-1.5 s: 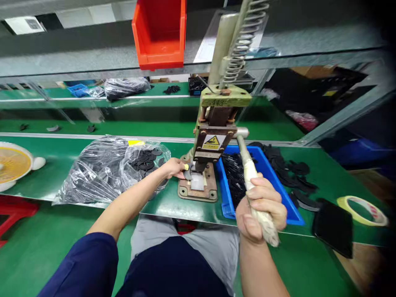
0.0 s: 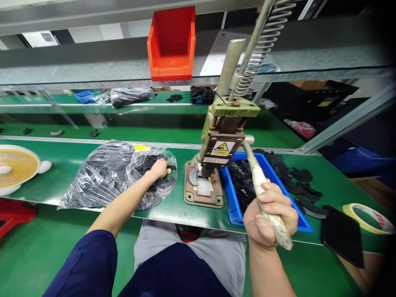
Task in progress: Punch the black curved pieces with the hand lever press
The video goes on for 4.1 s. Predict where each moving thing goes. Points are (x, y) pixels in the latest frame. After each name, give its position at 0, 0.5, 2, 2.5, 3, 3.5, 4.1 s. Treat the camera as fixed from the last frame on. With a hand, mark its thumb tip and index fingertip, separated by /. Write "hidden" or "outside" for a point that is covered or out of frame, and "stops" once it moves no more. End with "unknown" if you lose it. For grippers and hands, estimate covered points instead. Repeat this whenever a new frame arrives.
press lever with wrapped handle: (260, 183) (258, 185) (256, 186) (284, 176) (322, 143) stops
black curved piece: (193, 177) (193, 177) hidden (193, 181) (195, 185) (203, 222) (209, 217)
black curved piece: hidden (183, 162) hidden (196, 172) (194, 182) (203, 221) (211, 215)
right hand: (254, 213)/(264, 212) (256, 214)/(265, 213) (251, 214)/(265, 213) (277, 196)/(303, 183) (212, 185)/(208, 187) (201, 212)/(198, 220) (208, 212)/(199, 205)

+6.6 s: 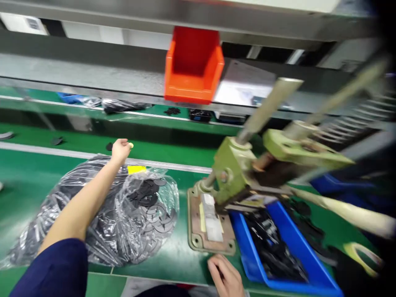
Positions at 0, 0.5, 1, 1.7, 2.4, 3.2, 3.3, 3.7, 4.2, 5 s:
press lever with wrapped handle: (343, 212) (343, 212) (343, 212) (343, 212) (343, 212) (343, 212) (343, 212) (343, 212) outside (303, 253)
black curved piece: (111, 147) (119, 162) stops
black curved piece: (111, 146) (114, 154) (114, 154) (114, 154) (114, 154) (114, 154) (114, 154) (114, 154) (114, 154) hidden
black curved piece: hidden hidden (164, 216) (241, 279) outside (205, 218) (205, 214) (209, 213) (210, 215) hidden
small black plastic clip: hidden hidden (257, 242) (253, 287) outside (211, 219) (211, 215) stops
left hand: (137, 147)/(134, 143) (155, 211)/(160, 209) (158, 216)/(164, 214) (237, 292)/(241, 282) outside (201, 218)/(205, 219) (201, 214)/(205, 215) (201, 215)/(209, 215) (200, 217)/(209, 215) (160, 209)/(164, 205)
right hand: (213, 266)/(211, 276) (261, 242)/(257, 237) (258, 246)/(250, 236) (251, 292)/(241, 275) outside outside/(236, 293) outside (287, 287)/(277, 275) unknown

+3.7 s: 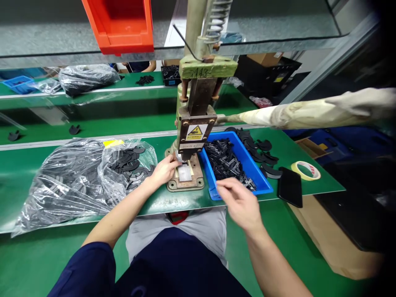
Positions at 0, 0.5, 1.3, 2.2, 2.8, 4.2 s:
press lever with wrapped handle: (306, 114) (283, 140) (235, 165) (231, 161) stops
left hand: (174, 166)/(181, 165) (173, 167)/(181, 165) (140, 170)/(143, 167) (152, 171)/(152, 171) (178, 165)/(170, 162) (178, 166)/(173, 164)

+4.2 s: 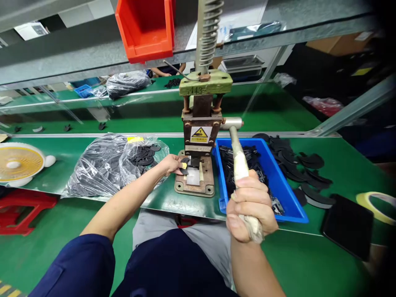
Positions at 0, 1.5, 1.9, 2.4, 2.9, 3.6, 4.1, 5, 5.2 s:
press lever with wrapped handle: (242, 172) (244, 173) (243, 171) (241, 172) (240, 173) (244, 169) (339, 119) (329, 117) (329, 117)
small black plastic clip: (194, 167) (194, 167) (194, 167) (194, 167) (194, 167) (194, 167) (183, 162) (186, 205) (186, 207)
black curved piece: (184, 169) (185, 169) (185, 169) (185, 169) (185, 169) (183, 170) (176, 164) (174, 207) (174, 210)
black curved piece: hidden (163, 166) (171, 158) (187, 160) (187, 163) (185, 162) (173, 161) (167, 206) (168, 210)
left hand: (187, 167)/(183, 165) (160, 169)/(161, 166) (170, 165)/(167, 161) (189, 166)/(184, 161) (189, 167)/(186, 163) (189, 166)/(185, 162) (182, 168)/(180, 162) (176, 196)/(186, 201) (176, 200)/(185, 206)
right hand: (229, 213)/(234, 212) (227, 211)/(236, 213) (228, 211)/(233, 211) (226, 211)/(234, 209) (230, 213)/(236, 213) (231, 212)/(239, 210) (232, 160)/(271, 132) (181, 206)/(178, 208) (180, 207)/(180, 211)

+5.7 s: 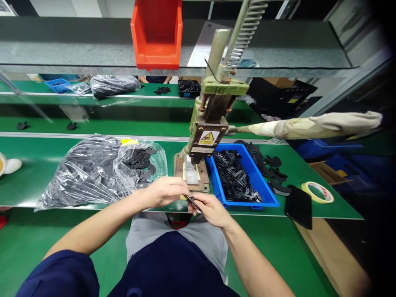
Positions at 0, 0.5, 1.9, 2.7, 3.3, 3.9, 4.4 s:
black curved piece: (194, 204) (178, 195) hidden (124, 127) stops
black curved piece: (194, 202) (171, 189) hidden (125, 126) stops
small black plastic clip: hidden hidden hidden (234, 177) (212, 204) (200, 208) (192, 203)
left hand: (185, 197)/(191, 199) (176, 199)/(179, 202) unknown
right hand: (191, 201)/(185, 203) (182, 197)/(178, 197) (180, 197)/(173, 196) (231, 176)/(233, 175) (208, 206)/(206, 202) (199, 213)/(201, 206) (191, 208)/(195, 203)

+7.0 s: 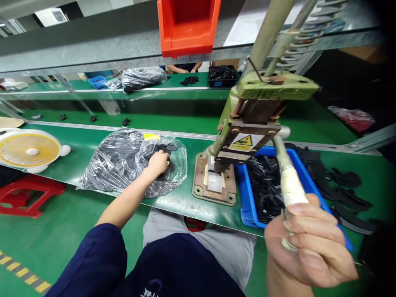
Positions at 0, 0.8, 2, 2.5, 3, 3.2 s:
press lever with wrapped handle: (293, 188) (287, 187) (284, 189) (282, 187) (280, 186) (285, 185)
black curved piece: hidden (196, 157) (207, 173) stops
left hand: (168, 162)/(168, 160) (199, 164)/(193, 162) (214, 169)/(205, 168) (209, 170)/(204, 170) (211, 170)/(205, 169) (213, 170)/(204, 170)

